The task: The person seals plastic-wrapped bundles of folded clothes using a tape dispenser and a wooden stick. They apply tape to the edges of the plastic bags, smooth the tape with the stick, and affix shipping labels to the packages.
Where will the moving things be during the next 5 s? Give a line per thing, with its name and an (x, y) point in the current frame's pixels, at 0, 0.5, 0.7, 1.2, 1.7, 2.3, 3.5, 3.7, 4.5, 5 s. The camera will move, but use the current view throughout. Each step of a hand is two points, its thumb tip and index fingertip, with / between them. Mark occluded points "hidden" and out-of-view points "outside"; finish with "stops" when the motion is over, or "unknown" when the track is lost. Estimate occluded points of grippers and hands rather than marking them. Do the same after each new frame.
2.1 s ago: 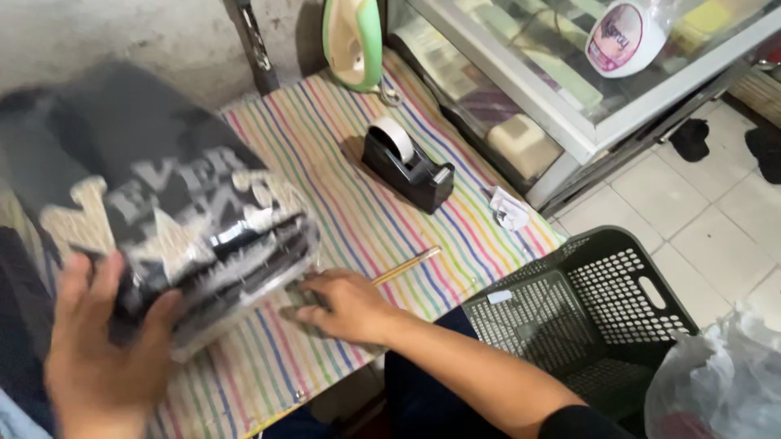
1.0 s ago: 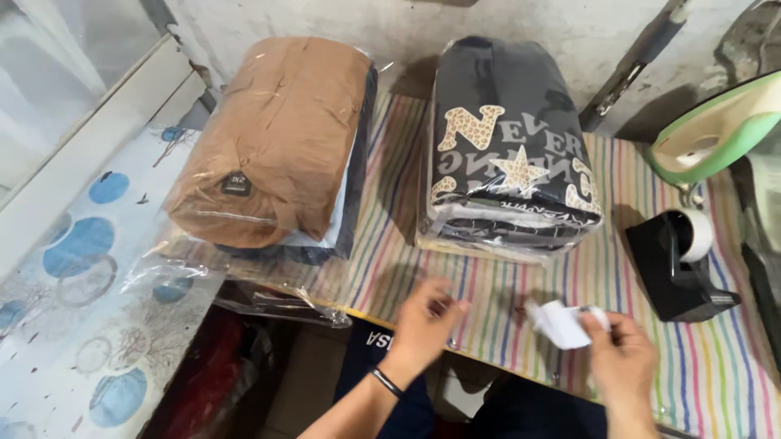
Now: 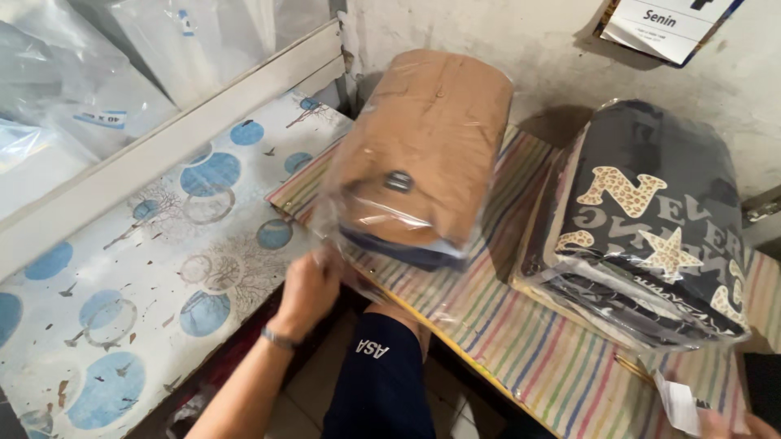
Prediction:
plastic-wrapped clothes bundle with black printed shirt on top: (641, 226) (641, 226) (641, 226) (687, 215) (647, 169) (645, 182) stops
plastic-wrapped clothes bundle with brown shirt on top: (421, 159) (445, 157) (446, 165) (497, 155) (497, 155) (436, 167) (462, 184) (454, 191) stops
black tape dispenser: outside outside outside outside outside outside outside outside (778, 343) (599, 276)
white paper labels: (700, 408) (711, 393) stops
left hand: (336, 259)/(336, 260) (322, 295)/(324, 284) (333, 319)/(323, 294) (655, 310)/(597, 232) (656, 325)/(661, 252) (318, 316)/(320, 314) (471, 328)/(474, 312) (458, 304)/(462, 294) (488, 401)/(480, 394) (436, 365)/(445, 387)

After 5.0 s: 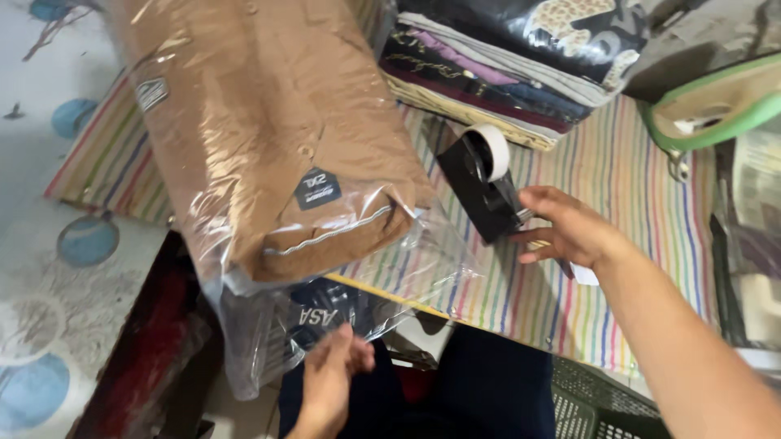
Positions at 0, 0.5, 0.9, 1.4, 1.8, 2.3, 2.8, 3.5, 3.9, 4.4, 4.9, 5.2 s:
black tape dispenser: (483, 183) (501, 194) stops
white paper labels: (583, 273) (583, 273) (583, 273) (583, 273) (583, 273) (583, 273) (583, 273) (583, 273) (583, 273) (583, 273) (583, 273) (605, 275)
left hand: (345, 334)/(362, 348) (386, 364)/(390, 375) (426, 383)/(422, 386) (520, 301)/(517, 319) (476, 436)/(461, 424) (354, 344)/(359, 360) (352, 343)/(360, 358) (378, 371)/(372, 401) (316, 228)/(261, 137) (286, 243)/(274, 180) (264, 313)/(202, 277) (262, 323)/(250, 320)
right hand: (524, 199)/(521, 196) (573, 215)/(562, 218) (549, 248)/(571, 257) (541, 345)/(547, 301) outside/(492, 388) (423, 381)/(412, 375) (380, 372)/(363, 349) (399, 381)/(379, 372) (397, 372)/(376, 366) (337, 244)/(330, 239) (594, 199)/(594, 196) (616, 289)/(616, 252)

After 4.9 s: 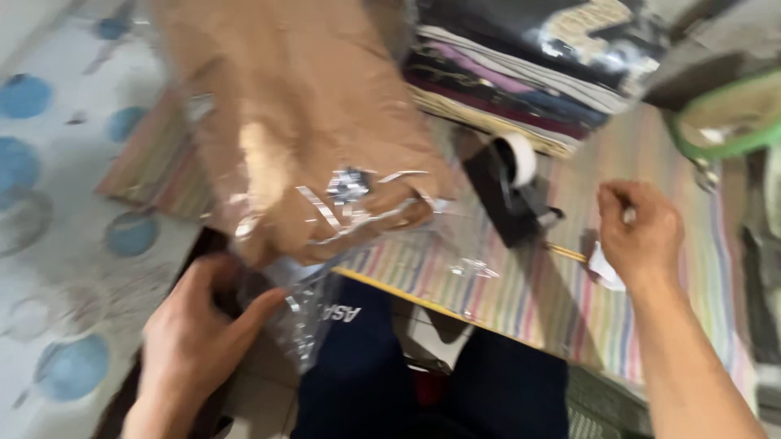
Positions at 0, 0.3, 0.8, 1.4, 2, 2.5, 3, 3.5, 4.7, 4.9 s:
plastic-wrapped clothes bundle with brown shirt on top: (299, 122) (300, 128) (327, 144) (337, 153) (327, 173) (319, 189) (313, 200) (314, 189) (328, 140) (328, 138)
black tape dispenser: (510, 190) (510, 190) (510, 190) (510, 190) (510, 190) (510, 190) (510, 190) (510, 190) (531, 202) (546, 223)
white paper labels: (605, 267) (615, 273) (582, 231) stops
wooden stick: (583, 259) (583, 259) (626, 263) (505, 265) (601, 336) (462, 335) (454, 334) (453, 293) (463, 236) (494, 209)
left hand: (284, 295)/(232, 260) (283, 309)/(272, 306) (347, 329)/(332, 343) (464, 341)/(471, 338) (460, 318)/(473, 316) (450, 332)/(461, 345) (454, 335)/(433, 326) (437, 316)/(422, 306) (464, 252)/(447, 249) (488, 236)/(470, 233)
right hand: (598, 194)/(599, 192) (628, 287)/(628, 251) (633, 278)/(640, 265) (540, 308)/(533, 287) (688, 342)/(674, 324) (538, 336)/(514, 318) (504, 315)/(511, 308) (501, 277)/(512, 247) (527, 243)/(562, 208) (556, 259)/(571, 237)

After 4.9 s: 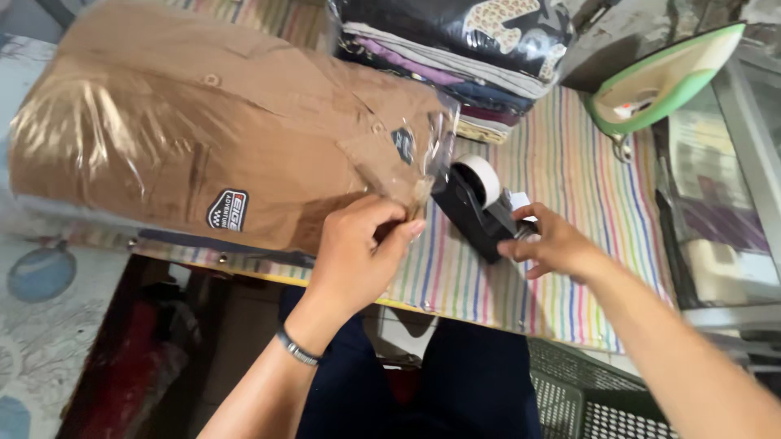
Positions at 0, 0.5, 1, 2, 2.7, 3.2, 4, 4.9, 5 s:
plastic-wrapped clothes bundle with brown shirt on top: (232, 140) (263, 135) (273, 147) (261, 142) (259, 139) (263, 147) (257, 141) (145, 166) (125, 157)
wooden stick: (417, 199) (452, 190) (442, 196) (440, 195) (438, 194) (435, 195) (415, 208) (344, 211) (342, 256)
left hand: (419, 227)/(402, 226) (450, 216)/(434, 214) (443, 218)/(424, 222) (439, 223)/(423, 220) (439, 219)/(421, 221) (436, 223)/(417, 223) (421, 232)/(407, 220) (197, 312)/(63, 243) (124, 305)/outside
right hand: (501, 241)/(515, 218) (566, 245)/(561, 258) (465, 308)/(487, 304) (499, 224)/(506, 221) (554, 252)/(550, 263) (445, 320)/(462, 315) (423, 231)/(432, 235) (390, 189)/(406, 168) (381, 246)/(393, 233)

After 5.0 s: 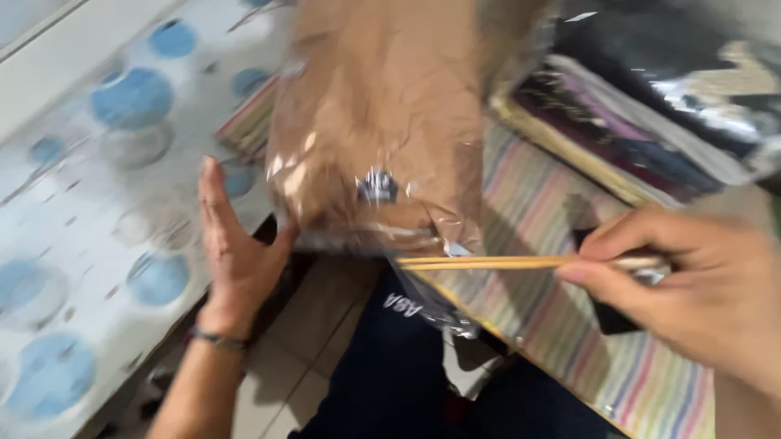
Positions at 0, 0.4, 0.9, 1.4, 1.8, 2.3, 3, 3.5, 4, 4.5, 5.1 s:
plastic-wrapped clothes bundle with brown shirt on top: (381, 116) (352, 120) (333, 142) (345, 147) (345, 136) (382, 115) (399, 108) (402, 118) (402, 103) (401, 115) (402, 99)
wooden stick: (525, 262) (426, 271) (483, 327) (530, 331) (425, 285) (447, 233) (431, 222) (438, 216) (450, 218) (446, 205) (442, 190)
left hand: (308, 226)/(235, 171) (378, 353)/(369, 375) (398, 291)/(427, 277) (440, 303)/(448, 308) (452, 316)/(446, 319) (454, 248)/(449, 245) (442, 228)/(439, 222) (452, 200)/(431, 198) (457, 199)/(434, 198) (452, 194)/(429, 193) (455, 192)/(432, 194)
right hand: (571, 269)/(589, 261) (471, 308)/(459, 271) (546, 357)/(520, 331) (576, 357)/(604, 356) (456, 296)/(445, 284) (452, 227)/(450, 227) (445, 203)/(439, 192) (637, 267)/(642, 271) (707, 327)/(685, 329) (678, 377)/(706, 402) (424, 238)/(443, 230)

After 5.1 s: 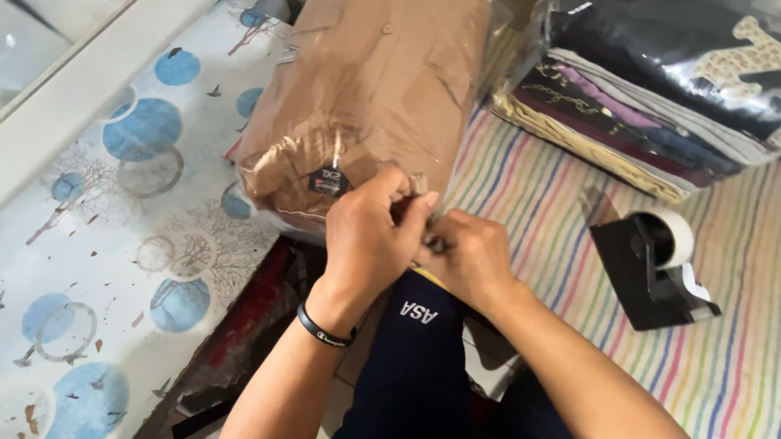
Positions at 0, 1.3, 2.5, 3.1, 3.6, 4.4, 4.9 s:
plastic-wrapped clothes bundle with brown shirt on top: (372, 98) (378, 95) (366, 95) (354, 109) (402, 140) (390, 208) (369, 195)
wooden stick: (421, 195) (433, 215) (420, 191) (422, 189) (531, 201) (484, 160) (602, 392)
left hand: (434, 196)/(410, 200) (431, 202)/(409, 203) (432, 193)/(410, 191) (215, 195)/(224, 161) (277, 218)/(170, 160) (422, 391)/(417, 385) (477, 406)/(444, 384)
right hand: (411, 241)/(431, 231) (743, 338)/(725, 336) (430, 236)/(442, 204) (415, 193)/(416, 182) (598, 217)/(591, 202) (513, 191)/(517, 181) (647, 408)/(654, 388)

